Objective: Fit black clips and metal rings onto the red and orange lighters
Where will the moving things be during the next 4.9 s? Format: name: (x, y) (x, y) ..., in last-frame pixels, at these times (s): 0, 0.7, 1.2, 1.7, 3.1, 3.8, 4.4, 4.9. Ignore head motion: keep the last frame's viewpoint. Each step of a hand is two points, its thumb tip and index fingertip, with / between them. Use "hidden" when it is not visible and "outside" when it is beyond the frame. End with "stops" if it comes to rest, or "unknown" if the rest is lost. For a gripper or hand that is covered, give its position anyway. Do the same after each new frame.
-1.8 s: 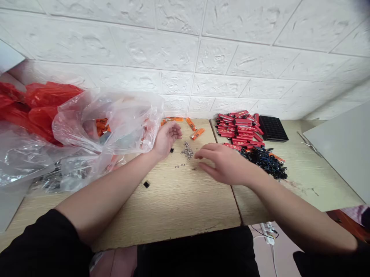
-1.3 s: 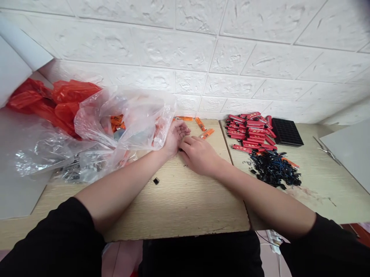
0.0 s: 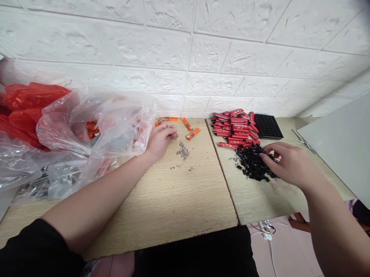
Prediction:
bunch of small metal rings: (183, 151) (183, 151) (183, 152) (183, 152) (182, 153) (202, 139) (233, 156) (233, 157)
right hand: (262, 155)/(264, 157) (194, 172)/(188, 150) (181, 164)/(179, 143) (182, 159)/(180, 150) (185, 154)/(183, 155) (204, 139)/(203, 142) (231, 157)/(241, 159) (236, 158)/(236, 159)

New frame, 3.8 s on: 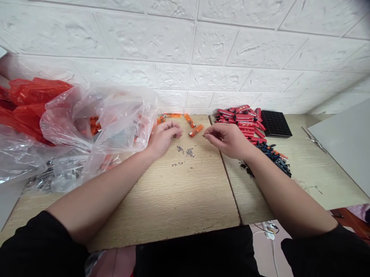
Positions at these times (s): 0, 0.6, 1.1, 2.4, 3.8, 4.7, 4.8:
bunch of small metal rings: (205, 136) (236, 154) stops
right hand: (206, 136)/(205, 139) (235, 155)/(245, 158) (240, 156)/(240, 157) (192, 155)/(185, 150) (181, 198)/(169, 171) (189, 169)/(178, 164) (188, 176)/(176, 174)

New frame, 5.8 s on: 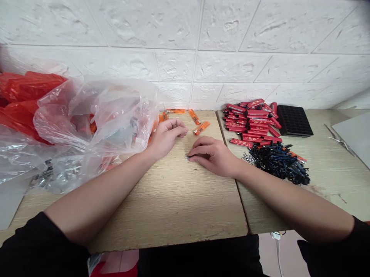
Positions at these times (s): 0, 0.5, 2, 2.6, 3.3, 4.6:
right hand: (191, 159)/(188, 159) (192, 156)/(191, 158) (258, 152)/(254, 154) (243, 142)/(241, 147) (196, 157)/(192, 153) (198, 153)/(198, 157)

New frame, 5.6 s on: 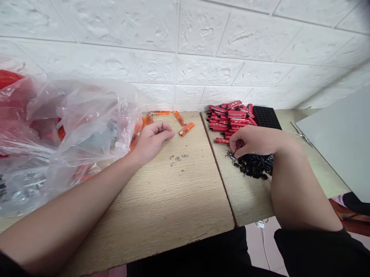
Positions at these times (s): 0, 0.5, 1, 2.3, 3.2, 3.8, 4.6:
right hand: (237, 156)/(239, 155) (195, 156)/(193, 155) (186, 156)/(185, 159) (188, 153)/(185, 156) (187, 148)/(186, 151) (188, 148)/(188, 151) (239, 152)/(247, 155)

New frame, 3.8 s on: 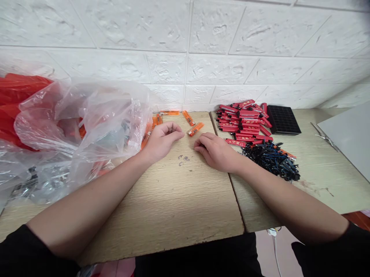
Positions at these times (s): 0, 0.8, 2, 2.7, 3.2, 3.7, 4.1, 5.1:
right hand: (197, 148)/(196, 150) (251, 153)/(259, 156) (188, 159)/(186, 161) (188, 157)/(187, 160) (185, 156)/(183, 162) (186, 156)/(185, 161) (187, 156)/(185, 161) (222, 146)/(223, 148)

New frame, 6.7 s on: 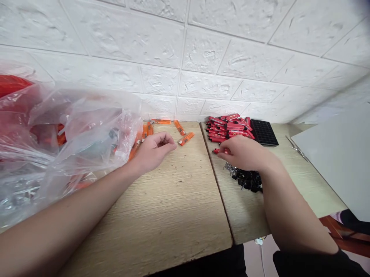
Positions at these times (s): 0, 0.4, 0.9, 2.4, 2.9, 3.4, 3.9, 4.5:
orange lighter: (186, 138) (184, 140) hidden (186, 129) stops
left hand: (178, 146)/(172, 148) (178, 146)/(173, 148) (176, 144)/(172, 146) (184, 131)/(187, 129) stops
right hand: (220, 155)/(224, 158) (187, 152)/(178, 143) (182, 147)/(180, 148) (183, 131)/(186, 138) (184, 130)/(188, 140) (184, 132)/(187, 141) stops

